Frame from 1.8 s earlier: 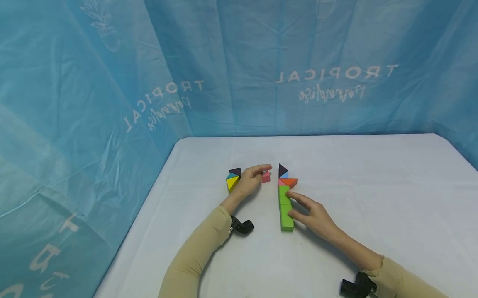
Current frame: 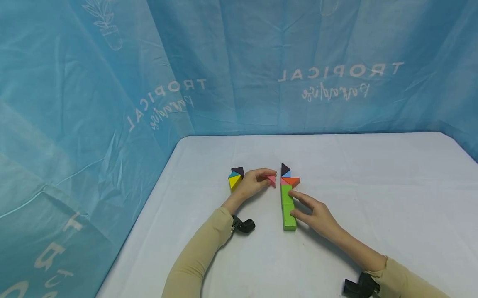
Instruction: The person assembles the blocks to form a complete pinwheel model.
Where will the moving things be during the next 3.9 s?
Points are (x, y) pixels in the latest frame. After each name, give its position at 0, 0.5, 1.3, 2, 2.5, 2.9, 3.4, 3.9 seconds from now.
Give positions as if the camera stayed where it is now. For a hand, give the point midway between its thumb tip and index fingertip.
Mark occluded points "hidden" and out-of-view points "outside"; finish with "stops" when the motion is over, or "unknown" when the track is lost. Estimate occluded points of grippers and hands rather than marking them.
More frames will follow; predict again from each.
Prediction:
left hand: (267, 176) (271, 179) (272, 169) (270, 170) (271, 169) (271, 168) (256, 157) (234, 162)

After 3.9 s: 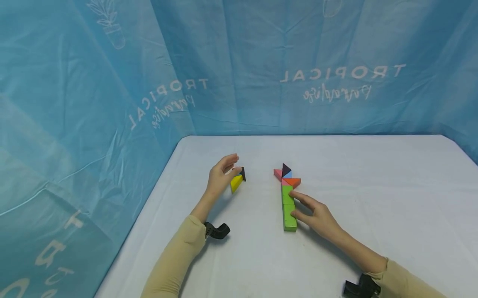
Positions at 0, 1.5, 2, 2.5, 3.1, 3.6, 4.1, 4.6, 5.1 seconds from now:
yellow triangular block: (235, 183) (230, 183) (234, 184) (232, 188) (246, 173) (267, 172) (269, 176) stops
left hand: (235, 162) (223, 178) (230, 181) (229, 186) (244, 171) (263, 170) (265, 173) (268, 172) (265, 168)

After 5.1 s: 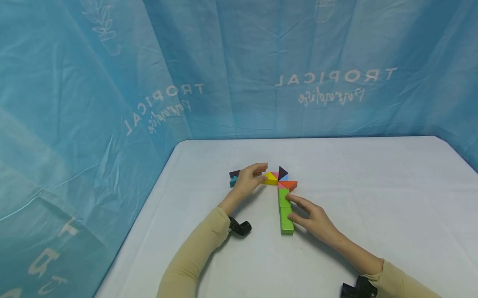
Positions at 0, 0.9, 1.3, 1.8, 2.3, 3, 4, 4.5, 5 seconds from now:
small teal triangular block: (234, 180) (237, 180) (237, 180) (232, 184) (235, 187) (230, 188) (221, 199) stops
left hand: (261, 170) (230, 176) (235, 177) (229, 178) (233, 179) (230, 186) (219, 195) (215, 200) (216, 199)

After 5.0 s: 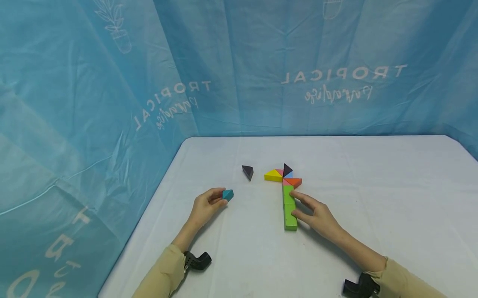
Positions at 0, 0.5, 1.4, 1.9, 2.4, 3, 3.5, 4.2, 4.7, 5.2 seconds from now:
small teal triangular block: (228, 195) (249, 178) (275, 182) stops
dark purple triangular block: (248, 171) (248, 171) (248, 171) (248, 171) (248, 171) (248, 171) (248, 171) (244, 174) (243, 175) (242, 179)
left hand: (221, 194) (243, 179) (269, 184) (265, 181) (267, 180) (267, 178) (249, 163) (241, 171) (243, 173) (238, 179)

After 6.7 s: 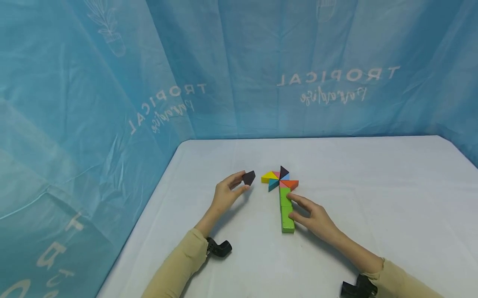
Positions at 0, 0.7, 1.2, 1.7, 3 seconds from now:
dark purple triangular block: (249, 178) (269, 192) (269, 193) (273, 189) hidden
left hand: (241, 180) (263, 193) (261, 194) (266, 189) unknown

